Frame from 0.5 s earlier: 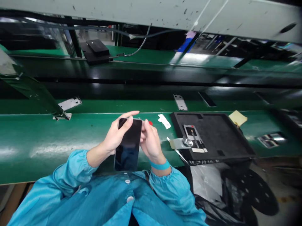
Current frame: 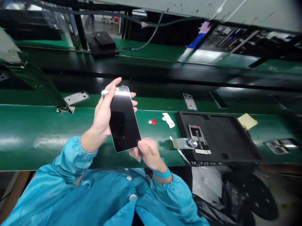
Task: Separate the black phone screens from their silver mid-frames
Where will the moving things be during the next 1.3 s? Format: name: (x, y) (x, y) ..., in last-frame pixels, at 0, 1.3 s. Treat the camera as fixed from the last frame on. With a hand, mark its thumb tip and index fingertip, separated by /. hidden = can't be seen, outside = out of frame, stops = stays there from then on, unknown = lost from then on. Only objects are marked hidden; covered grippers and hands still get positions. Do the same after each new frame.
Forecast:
black phone screen with silver backing: (122, 119) (121, 131)
silver phone mid-frame: (122, 119) (120, 132)
left hand: (114, 81)/(121, 78) (80, 105)/(119, 97)
right hand: (138, 139)/(136, 158) (137, 153)/(126, 165)

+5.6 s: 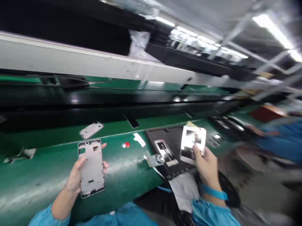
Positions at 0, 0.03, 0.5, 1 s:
black phone screen with silver backing: (193, 143) (193, 143) (118, 156) (135, 158)
silver phone mid-frame: (92, 168) (94, 167) (109, 187) hidden
left hand: (89, 153)/(107, 146) (92, 153)/(111, 147) (113, 187)/(121, 170) unknown

